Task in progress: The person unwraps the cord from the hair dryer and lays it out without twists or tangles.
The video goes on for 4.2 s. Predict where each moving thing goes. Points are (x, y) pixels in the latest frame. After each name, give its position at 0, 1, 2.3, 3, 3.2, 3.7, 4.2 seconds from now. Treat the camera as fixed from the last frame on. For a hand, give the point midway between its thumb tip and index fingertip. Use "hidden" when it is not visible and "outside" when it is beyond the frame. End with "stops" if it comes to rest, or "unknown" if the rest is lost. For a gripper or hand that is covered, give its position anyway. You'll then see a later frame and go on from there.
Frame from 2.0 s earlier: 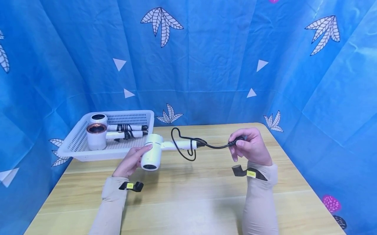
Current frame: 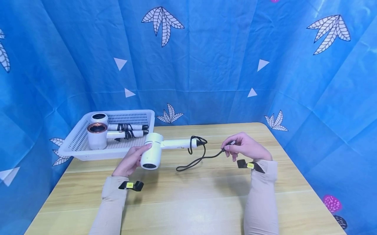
right hand: (221, 149) (222, 138) (200, 144) (205, 140) (207, 142) (206, 148) (204, 150)

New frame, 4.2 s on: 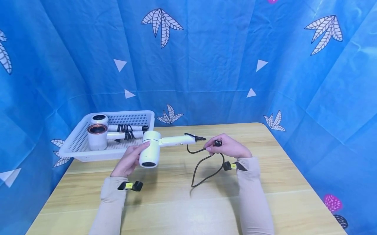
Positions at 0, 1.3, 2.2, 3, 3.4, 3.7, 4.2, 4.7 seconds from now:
white hair dryer with black cord: (158, 143) (165, 149) (164, 155) (166, 149) (170, 145) (172, 141) (172, 135) (172, 134)
left hand: (147, 146) (155, 152) (155, 155) (156, 152) (160, 154) (159, 146) (157, 139) (158, 137)
right hand: (203, 150) (208, 128) (231, 120) (236, 119) (236, 117) (238, 116) (257, 119) (263, 136)

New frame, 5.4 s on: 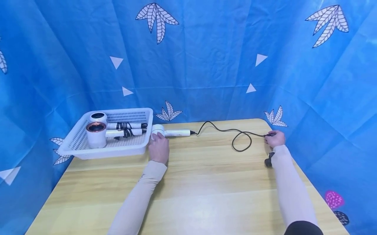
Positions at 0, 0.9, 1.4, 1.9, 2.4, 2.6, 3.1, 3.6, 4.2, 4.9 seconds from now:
left hand: (158, 135) (165, 141) (142, 137) (98, 126) (86, 129) (82, 129) (83, 130) (87, 135) (92, 136) (95, 136)
right hand: (266, 135) (262, 131) (224, 123) (185, 125) (160, 125) (153, 127) (138, 126) (133, 130) (132, 137) (133, 139)

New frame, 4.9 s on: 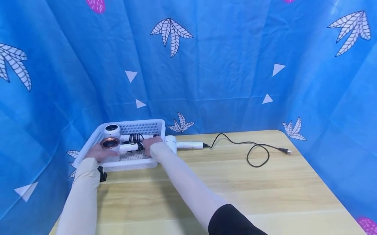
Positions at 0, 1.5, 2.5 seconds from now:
white hair dryer with copper ring: (120, 148) (115, 146) (127, 132)
left hand: (108, 149) (105, 148) (115, 128)
right hand: (145, 151) (135, 144) (147, 127)

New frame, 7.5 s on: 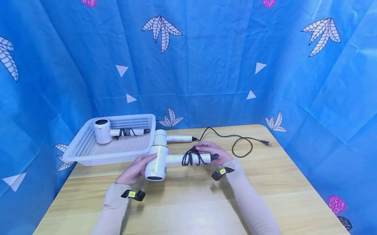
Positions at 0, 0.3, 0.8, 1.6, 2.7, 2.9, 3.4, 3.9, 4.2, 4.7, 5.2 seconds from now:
right hand: (193, 150) (195, 148) (196, 146) (196, 145) (195, 146) (195, 146) (193, 147) (192, 150) (192, 152) (190, 155) (188, 159)

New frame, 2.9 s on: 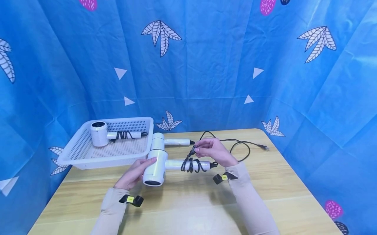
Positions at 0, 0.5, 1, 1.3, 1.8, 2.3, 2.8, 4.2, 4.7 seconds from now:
white hair dryer with copper ring: (164, 166) (164, 166) (163, 163) (163, 163) (161, 161) (159, 159) (157, 157) (158, 159) (161, 162)
left hand: (154, 162) (153, 162) (151, 160) (151, 159) (149, 158) (147, 156) (144, 155) (146, 155) (151, 158)
right hand: (193, 149) (192, 150) (190, 154) (190, 155) (188, 159) (186, 163) (188, 163) (194, 157) (197, 150)

